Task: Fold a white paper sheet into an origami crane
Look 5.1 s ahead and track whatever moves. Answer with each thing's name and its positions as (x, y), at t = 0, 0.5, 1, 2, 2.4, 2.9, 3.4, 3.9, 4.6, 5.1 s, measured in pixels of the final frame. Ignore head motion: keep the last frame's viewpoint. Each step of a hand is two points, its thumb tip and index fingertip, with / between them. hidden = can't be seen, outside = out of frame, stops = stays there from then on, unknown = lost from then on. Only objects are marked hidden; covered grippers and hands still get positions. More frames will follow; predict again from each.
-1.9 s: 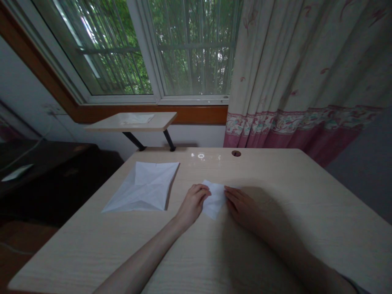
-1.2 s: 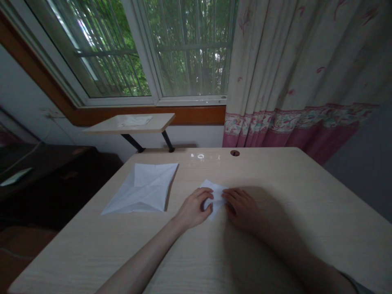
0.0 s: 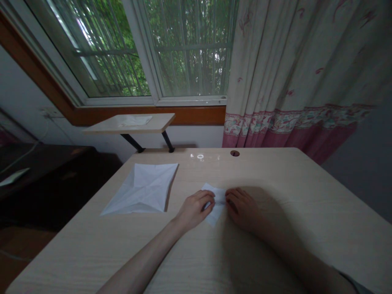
left hand: (213, 204)/(216, 205) (213, 204)/(217, 203) (217, 203)/(215, 203) (215, 209)/(216, 203) (214, 206)/(217, 205) (206, 202)/(215, 203) (215, 206)/(213, 200) (219, 213)/(212, 201) (211, 209)/(215, 198) (210, 203)/(218, 199)
right hand: (230, 202)/(224, 202) (228, 201)/(226, 203) (227, 201)/(226, 198) (235, 198)/(229, 200) (237, 200)/(222, 195) (233, 203)/(220, 197) (231, 203)/(219, 196) (231, 204)/(222, 203) (231, 201)/(223, 199) (231, 202)/(220, 193)

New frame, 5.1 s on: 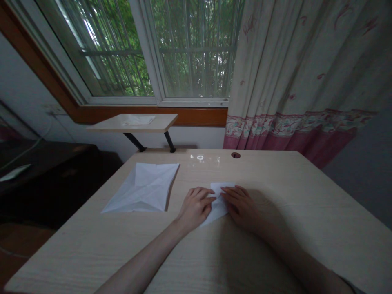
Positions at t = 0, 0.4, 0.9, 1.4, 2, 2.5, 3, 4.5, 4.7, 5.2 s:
left hand: (210, 204)/(218, 200) (220, 213)/(219, 204) (216, 211)/(220, 205) (212, 208)/(218, 208) (213, 209)/(217, 208) (217, 204)/(217, 205) (217, 205)/(220, 200) (215, 210)/(218, 203) (216, 211)/(217, 204) (216, 210)/(215, 205)
right hand: (231, 203)/(220, 195) (230, 205)/(220, 197) (230, 203)/(222, 198) (232, 208)/(222, 201) (226, 206)/(222, 203) (227, 203)/(224, 203) (228, 202)/(224, 203) (231, 208)/(219, 203) stops

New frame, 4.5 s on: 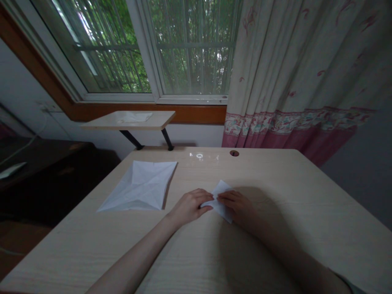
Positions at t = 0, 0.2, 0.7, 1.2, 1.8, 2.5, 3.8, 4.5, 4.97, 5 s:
small folded white origami paper: (217, 201) (217, 201) (218, 201) (218, 201) (216, 200) (218, 196) (218, 196) (217, 193) stops
left hand: (213, 209)/(216, 201) (214, 210)/(215, 202) (214, 209)/(212, 204) (209, 202)/(212, 201) (211, 209)/(214, 198) (209, 202)/(214, 200) (208, 196)/(211, 192) (207, 196)/(209, 190) (207, 196)/(212, 193) (208, 197)/(213, 194)
right hand: (229, 206)/(217, 202) (228, 208)/(216, 202) (229, 206)/(217, 202) (226, 233)/(217, 200) (225, 217)/(216, 201) (228, 202)/(220, 199) (232, 197)/(223, 191) (227, 200)/(218, 190) stops

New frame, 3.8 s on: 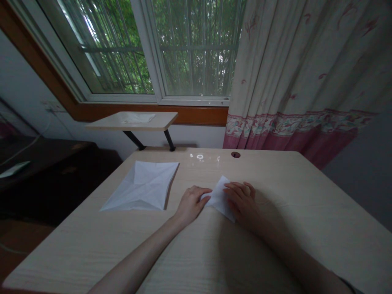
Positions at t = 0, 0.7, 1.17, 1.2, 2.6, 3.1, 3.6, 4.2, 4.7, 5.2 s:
left hand: (209, 197)/(212, 192) (209, 197)/(211, 191) (209, 197)/(213, 194) (209, 198)/(214, 195) (217, 211)/(217, 196) (211, 201)/(215, 196) (208, 198)/(213, 194) (209, 198)/(213, 193) (212, 200)/(213, 188) (222, 224)/(217, 185)
right hand: (233, 198)/(224, 192) (229, 201)/(219, 191) (227, 202)/(220, 191) (227, 202)/(220, 192) (228, 204)/(220, 202) (228, 203)/(221, 200) (226, 217)/(220, 200) (226, 216)/(220, 200) (226, 210)/(221, 200) (227, 207)/(221, 199)

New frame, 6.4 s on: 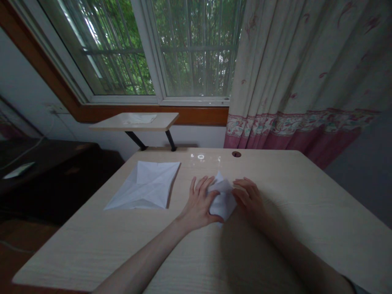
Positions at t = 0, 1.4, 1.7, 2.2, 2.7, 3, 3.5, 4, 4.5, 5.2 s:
small folded white origami paper: (222, 199) (221, 196) (222, 196) (220, 196) (219, 195) (217, 195) (218, 193) (216, 195) stops
left hand: (223, 222)/(219, 193) (222, 222)/(217, 185) (221, 221)/(218, 185) (221, 221)/(217, 184) (221, 221)/(218, 185) (221, 220)/(214, 180) (221, 216)/(214, 182) (198, 190)/(204, 189) (209, 194)/(210, 192) (216, 200)/(218, 193)
right hand: (237, 194)/(232, 192) (242, 192)/(235, 183) (237, 192)/(234, 190) (236, 194)/(232, 193) (233, 197)/(227, 192) (232, 199)/(225, 195) stops

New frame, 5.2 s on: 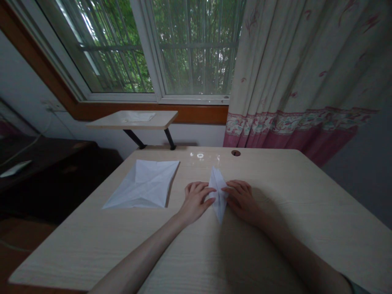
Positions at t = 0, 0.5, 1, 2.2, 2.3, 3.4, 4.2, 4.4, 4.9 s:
right hand: (229, 198)/(223, 191) (229, 197)/(226, 182) (231, 196)/(226, 185) (233, 196)/(224, 194) (231, 197)/(223, 194) (228, 197)/(221, 193) (235, 192)/(233, 194) (233, 194)/(232, 197) (232, 203)/(232, 205)

